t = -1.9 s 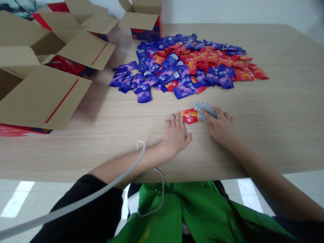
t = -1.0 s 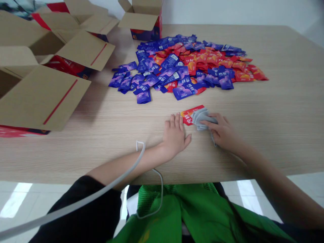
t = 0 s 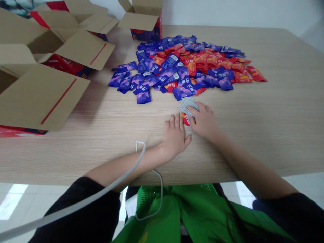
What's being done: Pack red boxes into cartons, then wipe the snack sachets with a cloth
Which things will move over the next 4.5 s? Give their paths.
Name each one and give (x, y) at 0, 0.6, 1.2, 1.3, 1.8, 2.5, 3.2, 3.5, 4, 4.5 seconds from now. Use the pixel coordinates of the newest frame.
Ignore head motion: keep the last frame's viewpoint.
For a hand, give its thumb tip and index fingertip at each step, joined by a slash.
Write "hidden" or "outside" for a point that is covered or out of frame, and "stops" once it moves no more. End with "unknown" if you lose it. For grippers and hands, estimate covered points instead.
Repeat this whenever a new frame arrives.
light grey-blue cloth: (189, 106) (199, 113) (210, 107) (208, 105) (194, 110) (181, 113) (212, 110) (189, 106) (201, 112) (195, 103)
red-orange snack sachet: (186, 119) (191, 122) (198, 121) (196, 122) (191, 123) (205, 118) (198, 121) (191, 123) stops
right hand: (191, 116)/(187, 107) (195, 129)/(197, 115) (213, 117)/(205, 107) (210, 118)/(202, 105) (197, 125)/(194, 113) (190, 124)/(182, 114) (217, 120)/(211, 110) (197, 121)/(188, 109) (203, 126)/(200, 113) (201, 119)/(195, 105)

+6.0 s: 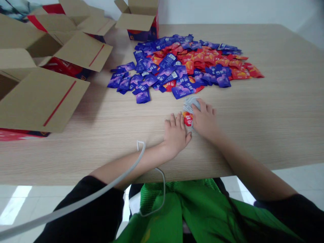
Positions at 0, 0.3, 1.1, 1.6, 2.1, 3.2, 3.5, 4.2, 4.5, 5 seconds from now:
light grey-blue cloth: (191, 105) (209, 107) (187, 106) (208, 103) (190, 107) (194, 104) (204, 105) (190, 104) (207, 106) (186, 94)
red-orange snack sachet: (189, 119) (197, 118) (187, 120) (195, 118) (188, 120) (189, 119) (194, 117) (187, 119) (195, 118) (186, 117)
right hand: (194, 116)/(192, 106) (212, 118)/(207, 108) (191, 116)/(188, 106) (212, 112)/(206, 102) (195, 117)/(191, 108) (197, 116)/(194, 106) (209, 114)/(204, 105) (193, 114)/(191, 103) (209, 118)/(207, 107) (194, 108)/(185, 98)

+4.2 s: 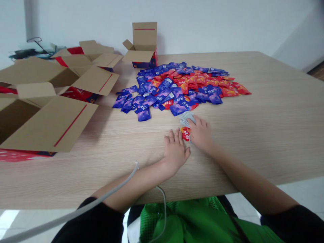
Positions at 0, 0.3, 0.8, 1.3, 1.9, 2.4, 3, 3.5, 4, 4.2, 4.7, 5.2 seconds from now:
light grey-blue cloth: (187, 119) (204, 121) (183, 112) (192, 121) (179, 120) (194, 121) (179, 121) (206, 122) (196, 123) (184, 112) (188, 107) (198, 108)
red-orange snack sachet: (186, 134) (194, 132) (185, 132) (189, 133) (184, 135) (190, 134) (185, 136) (196, 134) (184, 127) (173, 117) (158, 98) (155, 105)
left hand: (189, 148)/(181, 131) (189, 148)/(181, 132) (189, 147)/(180, 132) (189, 148)/(181, 131) (189, 148)/(181, 133) (189, 148)/(181, 132) (189, 148)/(181, 133) (188, 147)/(180, 131) (194, 147)/(183, 129) (187, 131)/(171, 118) (169, 107)/(154, 102) (181, 110)/(180, 105)
right hand: (191, 129)/(188, 119) (207, 132)/(204, 122) (191, 124)/(183, 115) (196, 131)/(193, 121) (187, 129)/(181, 120) (199, 131)/(196, 121) (187, 131)/(180, 122) (212, 131)/(207, 122) (202, 131)/(195, 122) (190, 120)/(184, 111) (195, 115)/(191, 107) (203, 116)/(199, 108)

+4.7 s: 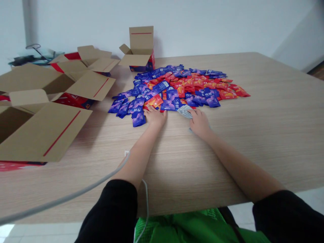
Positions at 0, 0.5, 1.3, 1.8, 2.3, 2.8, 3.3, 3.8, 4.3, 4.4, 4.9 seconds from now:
light grey-blue cloth: (186, 111) (196, 112) (199, 119) (199, 121) (197, 124) (200, 121) (169, 130) (192, 130) (169, 132) (171, 131) (194, 129)
red-orange snack sachet: (154, 103) (151, 110) stops
purple snack sachet: (171, 105) (174, 109) (174, 136) (174, 141) (176, 140) (181, 139) (193, 134) (184, 140) (197, 139) (199, 138) (188, 142)
left hand: (166, 111)/(151, 106) (178, 114)/(177, 109) (174, 147)/(181, 140) (164, 144)/(169, 136) (173, 148)/(169, 138) (172, 156)/(171, 144) (173, 156)/(171, 143) (175, 157)/(174, 143) (177, 158)/(176, 146) (177, 158)/(176, 146) (176, 158)/(176, 144)
right hand: (193, 119)/(188, 111) (201, 120)/(197, 112) (206, 128)/(200, 119) (206, 130)/(200, 120) (200, 133)/(198, 123) (205, 130)/(198, 120) (174, 141)/(168, 131) (200, 141)/(194, 130) (175, 142)/(168, 133) (177, 142)/(172, 132) (199, 141)/(195, 129)

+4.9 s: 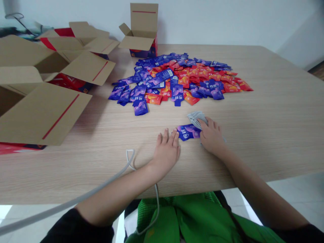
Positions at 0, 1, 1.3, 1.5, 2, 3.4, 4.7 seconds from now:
light grey-blue cloth: (197, 119) (183, 116) (198, 116) (197, 113) (174, 119) (187, 119) (200, 116)
purple snack sachet: (189, 132) (183, 132) (190, 131) (189, 131) (180, 134) (185, 132) (190, 131)
right hand: (201, 131)/(197, 120) (189, 127)/(185, 117) (204, 127)/(198, 117) (203, 122)/(195, 113) (180, 130)/(175, 119) (193, 130)/(188, 119) (203, 127)/(200, 117)

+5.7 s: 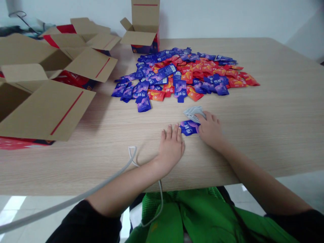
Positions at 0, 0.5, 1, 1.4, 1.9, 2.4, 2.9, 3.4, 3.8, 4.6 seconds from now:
light grey-blue cloth: (194, 113) (189, 106) (191, 113) (202, 108) (183, 114) (207, 106) (178, 118) (204, 113) (175, 119) (189, 106)
purple snack sachet: (190, 128) (189, 128) (189, 128) (193, 127) (185, 129) (194, 126) (183, 130) (194, 126) (203, 124) (190, 127)
left hand: (183, 142)/(180, 128) (183, 142)/(179, 128) (182, 142)/(180, 128) (188, 146)/(180, 129) stops
right hand: (200, 125)/(196, 115) (197, 117)/(189, 107) (198, 123)/(194, 113) (208, 117)/(201, 108) (189, 123)/(183, 115) (213, 116)/(207, 105) (184, 127)/(178, 119) (211, 122)/(205, 113) (184, 129)/(176, 120) (198, 118)/(190, 108)

